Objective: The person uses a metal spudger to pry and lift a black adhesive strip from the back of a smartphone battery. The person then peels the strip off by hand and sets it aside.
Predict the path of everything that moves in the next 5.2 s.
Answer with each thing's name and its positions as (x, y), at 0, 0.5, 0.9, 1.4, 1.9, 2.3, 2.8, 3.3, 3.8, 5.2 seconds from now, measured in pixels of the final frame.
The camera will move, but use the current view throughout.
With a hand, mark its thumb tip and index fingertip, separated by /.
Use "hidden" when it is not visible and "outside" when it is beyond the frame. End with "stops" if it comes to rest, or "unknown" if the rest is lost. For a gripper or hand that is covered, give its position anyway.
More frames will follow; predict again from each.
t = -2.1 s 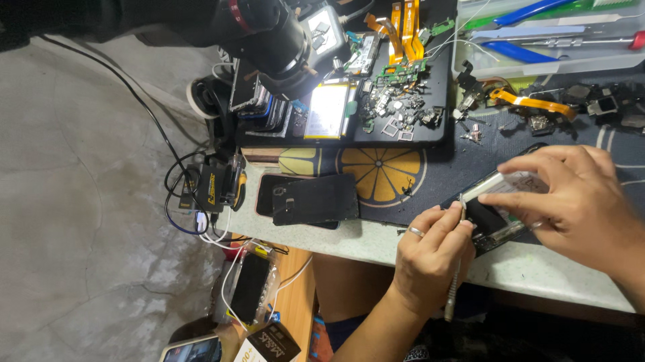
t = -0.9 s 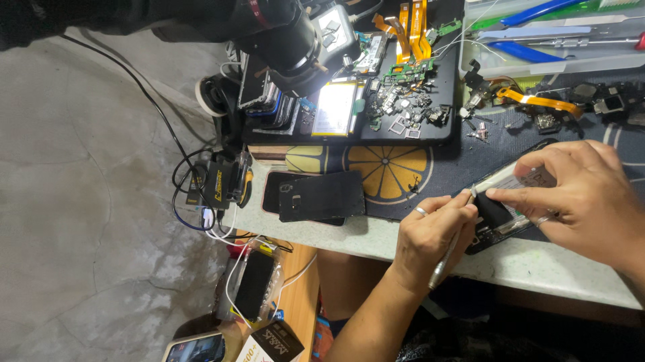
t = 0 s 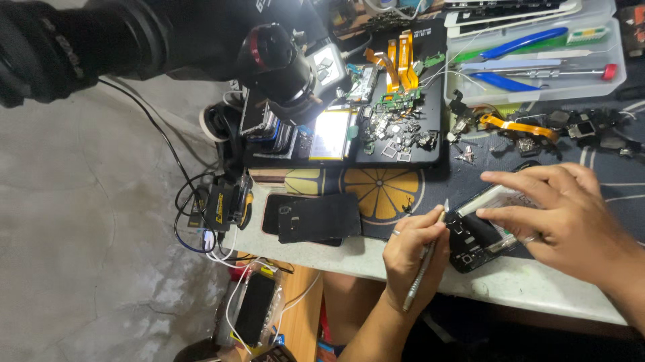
metal spudger: (426, 256) (422, 251) (424, 259) (445, 256) (448, 254) (448, 249) (446, 243) (447, 239) (443, 251) (452, 246)
left hand: (446, 227)/(439, 223) (440, 223)/(431, 219) (448, 228)/(441, 224) (461, 234)/(458, 223) (467, 226)/(467, 219) (469, 224)/(469, 218) (469, 223)/(468, 214) (473, 214)/(467, 210) (466, 227)/(462, 220) (472, 223)/(472, 218)
right hand: (502, 228)/(483, 214) (505, 209)/(494, 195) (511, 226)/(475, 201) (508, 227)/(473, 211) (511, 230)/(480, 215) (511, 229)/(485, 217) stops

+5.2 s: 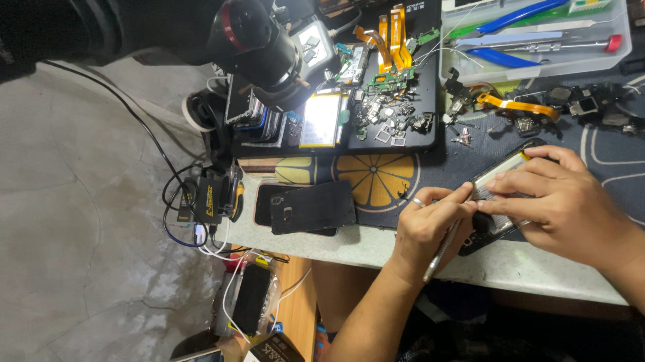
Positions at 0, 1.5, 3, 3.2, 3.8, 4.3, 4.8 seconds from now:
metal spudger: (450, 234) (446, 227) (445, 232) (449, 230) (447, 225) (444, 228) (469, 253)
left hand: (470, 211)/(470, 205) (473, 206)/(470, 201) (471, 212)/(468, 205) (474, 211)/(472, 204) (475, 205)/(472, 202) (474, 205)/(470, 199) (471, 219)/(478, 189)
right hand: (512, 215)/(483, 205) (512, 216)/(483, 207) (516, 215)/(484, 204) (516, 218)/(486, 207) (515, 218)/(486, 208) (517, 217)/(492, 209) (507, 195)/(498, 175)

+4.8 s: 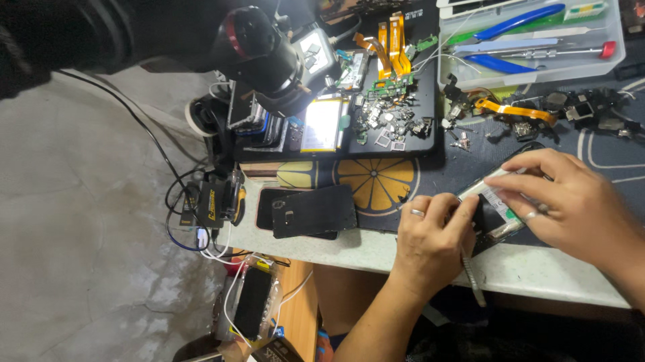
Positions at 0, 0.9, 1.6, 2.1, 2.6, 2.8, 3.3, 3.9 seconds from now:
right hand: (501, 200)/(492, 180) (487, 196)/(485, 192) (493, 196)/(489, 177) (496, 183)/(505, 166) (483, 192)/(476, 167) (484, 190)/(481, 179) (493, 183)/(497, 174) (518, 159)/(519, 157)

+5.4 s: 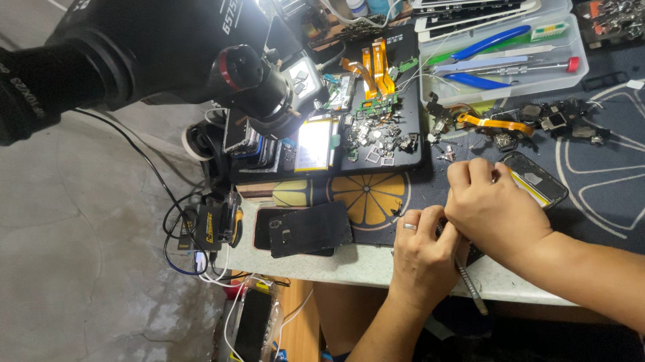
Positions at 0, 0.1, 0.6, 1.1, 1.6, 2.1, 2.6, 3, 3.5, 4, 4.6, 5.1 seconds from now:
black adhesive strip: hidden hidden hidden (508, 158) hidden hidden hidden (518, 159) (507, 168) hidden hidden (534, 166)
left hand: (463, 235)/(458, 223) (464, 235)/(459, 223) (456, 234)/(460, 205) stops
right hand: (473, 198)/(477, 190) (474, 192)/(478, 183) (493, 175)/(499, 167) (529, 140)/(520, 147) (489, 167)/(493, 157) (497, 186)/(503, 186) (524, 178)/(523, 165) (533, 152)/(530, 154) (514, 145)/(506, 147) (513, 173)/(518, 175) (513, 170)/(521, 164) (544, 152)/(541, 152)

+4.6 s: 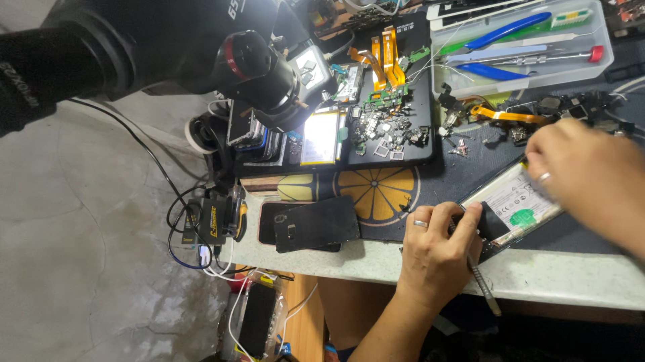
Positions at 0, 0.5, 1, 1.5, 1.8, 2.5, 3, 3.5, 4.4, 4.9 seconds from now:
metal spudger: (474, 266) (474, 266) (474, 266) (475, 267) (476, 267) (444, 277) (391, 266) (359, 287) (394, 274) (395, 236)
black adhesive strip: hidden (551, 162) (527, 158) (533, 159) (537, 160) (547, 163) (413, 206) (415, 213) (394, 222) (401, 217)
left hand: (470, 232)/(477, 204) (472, 231)/(477, 203) (472, 233)/(477, 203) (472, 233)/(477, 205) (473, 232)/(479, 204) (451, 227)/(451, 208) (398, 227)/(399, 216) (366, 250)/(367, 243) (400, 232)/(389, 231) (394, 210)/(385, 203)
right hand: (532, 165)/(541, 159) (563, 147)/(559, 147) (537, 162)/(533, 149) (541, 173)/(543, 176) (542, 176)/(536, 153) (554, 143)/(539, 151) (419, 197)/(414, 190) (422, 221)/(409, 207) (407, 210)/(401, 201) (470, 194)/(461, 173)

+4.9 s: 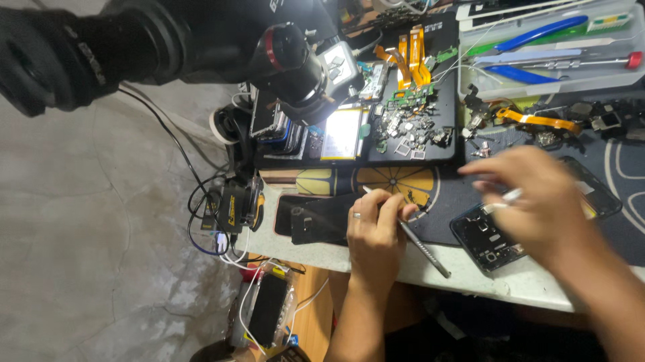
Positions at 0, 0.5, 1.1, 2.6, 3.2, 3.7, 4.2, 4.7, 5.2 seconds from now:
metal spudger: (407, 231) (412, 230) (400, 276) (464, 255) (472, 250) (462, 235) (464, 237) (469, 237) (469, 235)
opened smartphone with exposed battery: (524, 217) (530, 212) (476, 236) (479, 225) (480, 226) (483, 227) stops
left hand: (408, 205)/(399, 199) (414, 198)/(407, 191) (429, 224)/(425, 224) (482, 224)/(476, 218) (493, 233)/(486, 217) (487, 217)/(481, 208) (486, 215)/(483, 210) (489, 217)/(486, 211) (492, 218)/(487, 212)
right hand: (486, 193)/(477, 171) (560, 212)/(601, 193) (504, 238)/(526, 204) (502, 235)/(521, 206) (509, 235)/(521, 206) stops

